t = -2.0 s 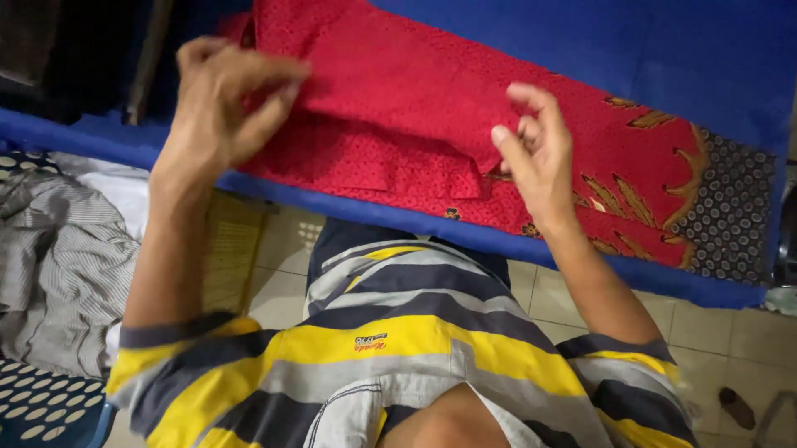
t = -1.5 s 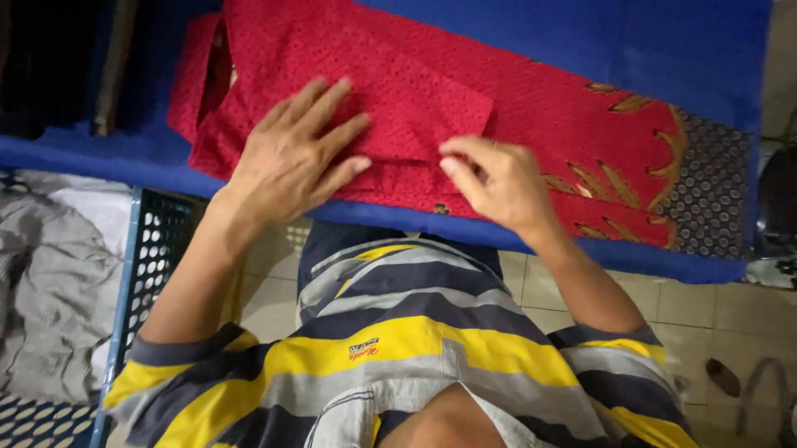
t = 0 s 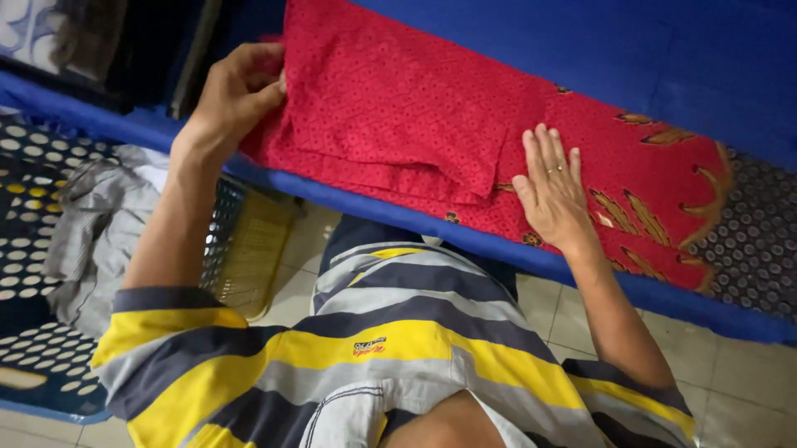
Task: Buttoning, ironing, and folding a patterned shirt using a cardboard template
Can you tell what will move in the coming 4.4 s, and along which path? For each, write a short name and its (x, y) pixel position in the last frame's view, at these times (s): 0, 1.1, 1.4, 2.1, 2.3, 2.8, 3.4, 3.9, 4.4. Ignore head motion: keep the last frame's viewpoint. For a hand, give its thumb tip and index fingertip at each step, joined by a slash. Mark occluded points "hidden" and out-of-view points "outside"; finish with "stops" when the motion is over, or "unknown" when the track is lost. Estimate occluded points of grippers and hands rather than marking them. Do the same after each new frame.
red patterned batik shirt: (504, 149) (495, 161) (569, 157) (569, 157) (569, 157) (569, 157) (569, 157) (499, 152) (540, 154)
Rinso cardboard folding template: hidden hidden (364, 67) (391, 113) (394, 111) (383, 90) (764, 179) (656, 182) (637, 178)
right hand: (519, 179)/(528, 134) (480, 183)/(485, 127) (452, 216)/(431, 184) (514, 190)/(505, 177) (508, 200)/(499, 188) (507, 201)/(500, 190) (735, 249)/(714, 260) (775, 259)/outside (689, 222)/(703, 210)

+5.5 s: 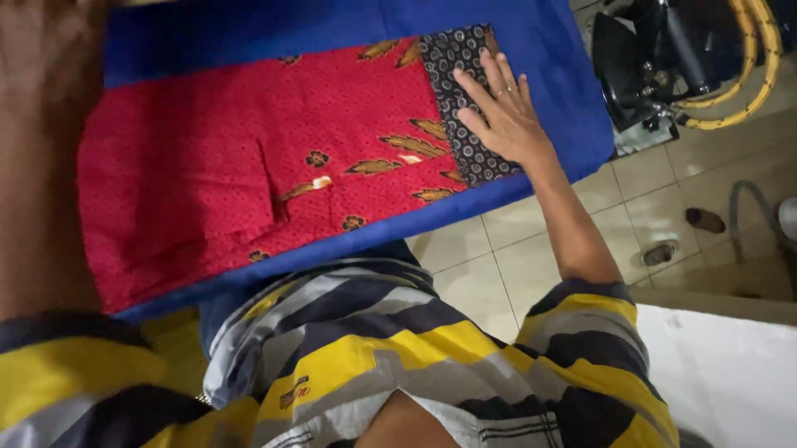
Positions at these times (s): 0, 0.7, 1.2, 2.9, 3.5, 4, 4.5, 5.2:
red patterned batik shirt: (299, 162) (253, 155) (362, 111) (266, 158) (277, 146) (164, 119) (314, 93) (315, 99)
right hand: (463, 111)/(457, 73) (503, 97)/(521, 93) outside (229, 259)/(222, 252) (260, 219)/(249, 213) outside outside (367, 12)/outside

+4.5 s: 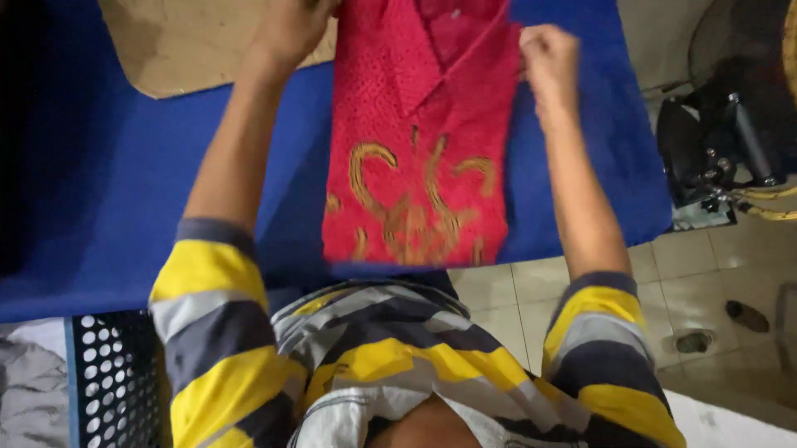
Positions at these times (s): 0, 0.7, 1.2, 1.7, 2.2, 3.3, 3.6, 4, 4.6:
red patterned batik shirt: (421, 131) (411, 139) (416, 140) (413, 140) (412, 139) (411, 145) (411, 143) stops
right hand: (531, 40)/(525, 36) (465, 69)/(460, 36) (493, 59)/(499, 62) (495, 53)/(498, 35) (498, 54)/(498, 43) (492, 65)/(489, 53) (493, 62)/(489, 51) stops

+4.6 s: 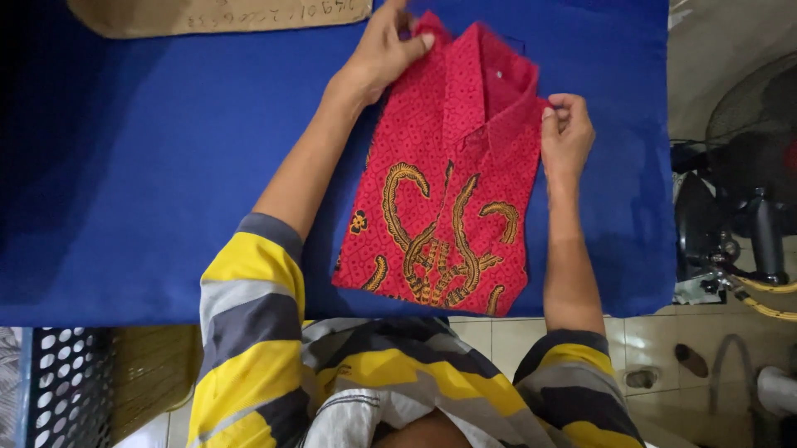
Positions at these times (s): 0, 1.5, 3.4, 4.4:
left hand: (426, 42)/(429, 4) (435, 64)/(436, 3) (469, 87)/(468, 73) (455, 284)/(478, 249)
right hand: (552, 113)/(551, 101) (545, 108)/(555, 116) (552, 124)/(554, 99) (476, 124)/(476, 120)

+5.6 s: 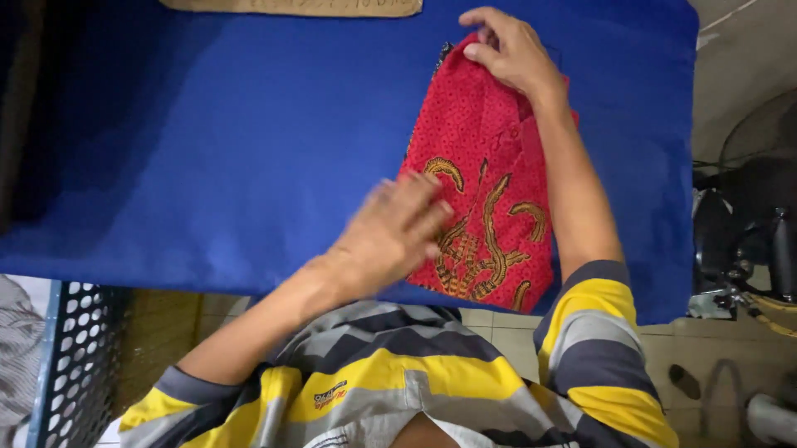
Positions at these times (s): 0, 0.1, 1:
left hand: (438, 251)/(450, 208) (411, 222)/(411, 176) (398, 243)/(409, 218)
right hand: (470, 47)/(461, 23) (474, 50)/(471, 44) (460, 34)/(453, 33)

